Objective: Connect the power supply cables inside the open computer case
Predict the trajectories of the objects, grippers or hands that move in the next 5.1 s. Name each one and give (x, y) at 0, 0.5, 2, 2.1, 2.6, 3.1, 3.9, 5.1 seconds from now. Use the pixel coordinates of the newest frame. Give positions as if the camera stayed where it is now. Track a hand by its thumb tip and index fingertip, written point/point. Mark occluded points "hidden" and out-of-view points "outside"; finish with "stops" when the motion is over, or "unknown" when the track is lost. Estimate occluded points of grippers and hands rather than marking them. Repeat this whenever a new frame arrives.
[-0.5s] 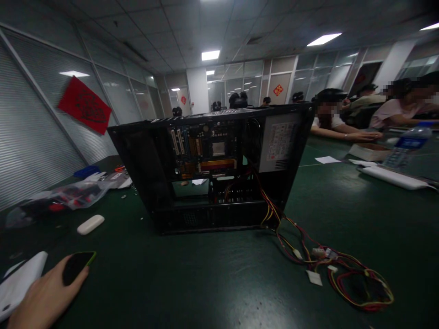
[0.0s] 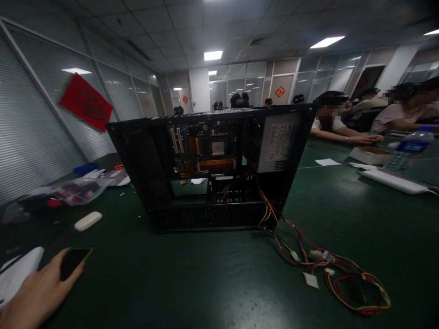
multicolored power cable bundle: (252, 186) (252, 186) (224, 187) (221, 189) (212, 191) (210, 194) (217, 186) (223, 189)

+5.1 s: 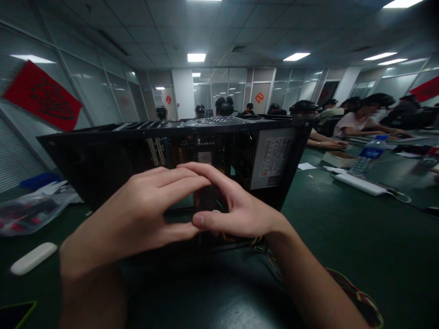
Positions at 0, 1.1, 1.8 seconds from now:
left hand: (196, 215)/(206, 195) (199, 213)/(210, 184) (194, 183)/(195, 173)
right hand: (192, 228)/(177, 167) (199, 219)/(188, 160) (198, 174)/(198, 166)

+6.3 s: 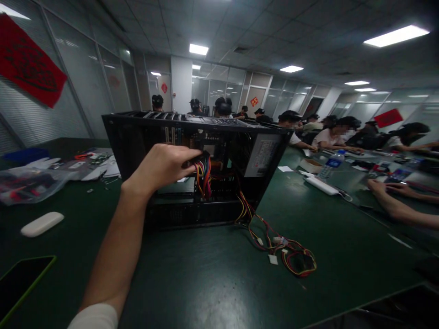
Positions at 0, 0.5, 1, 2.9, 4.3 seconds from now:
multicolored power cable bundle: (204, 176) (205, 178) (214, 187) (206, 191) (202, 188)
left hand: (196, 167)/(202, 155) (198, 168)/(204, 157) (210, 177)/(220, 169) (197, 180)/(198, 180) (197, 181)/(201, 179)

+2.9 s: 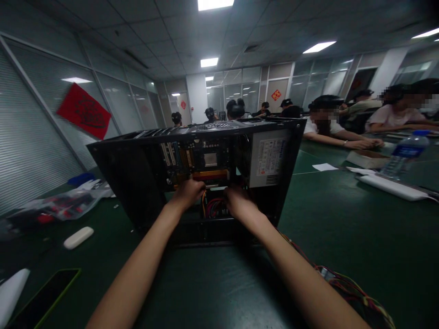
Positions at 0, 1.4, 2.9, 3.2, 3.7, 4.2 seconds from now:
right hand: (228, 199)/(224, 198) (221, 197)/(216, 195) (220, 198)/(215, 196) (220, 199)/(214, 194) (220, 197)/(214, 195) (220, 194)/(214, 190)

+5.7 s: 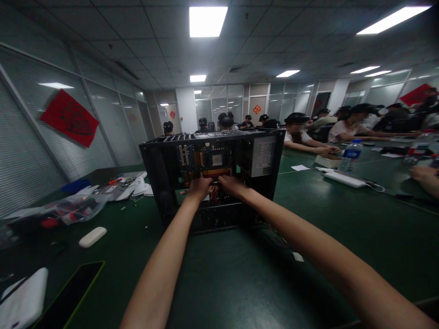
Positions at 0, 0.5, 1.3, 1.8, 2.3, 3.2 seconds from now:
left hand: (213, 186)/(213, 184) (212, 185)/(213, 185) (215, 184)/(215, 185) (214, 184)/(214, 185) (213, 184)/(212, 185) (199, 211)/(191, 212)
right hand: (222, 184)/(220, 183) (221, 182)/(219, 182) (225, 184)/(223, 184) (224, 184)/(223, 185) (224, 186)/(223, 189) (233, 207)/(241, 203)

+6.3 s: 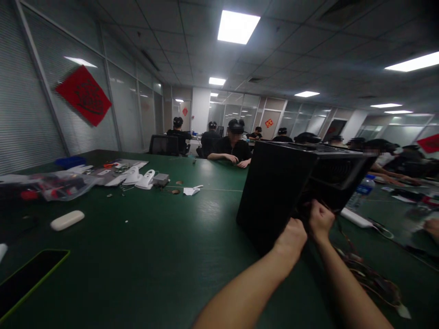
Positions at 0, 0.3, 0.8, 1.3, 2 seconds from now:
black open computer case: (298, 194) (292, 194) (216, 194) (211, 194) (201, 188)
left hand: (297, 226)/(291, 223) (262, 234)/(256, 228) (187, 241)/(187, 234) (180, 238)/(178, 236) (177, 233)/(176, 227)
right hand: (314, 198)/(305, 206) (276, 220)/(273, 223) (203, 240)/(206, 234) (232, 217)/(237, 229) (268, 253)/(276, 240)

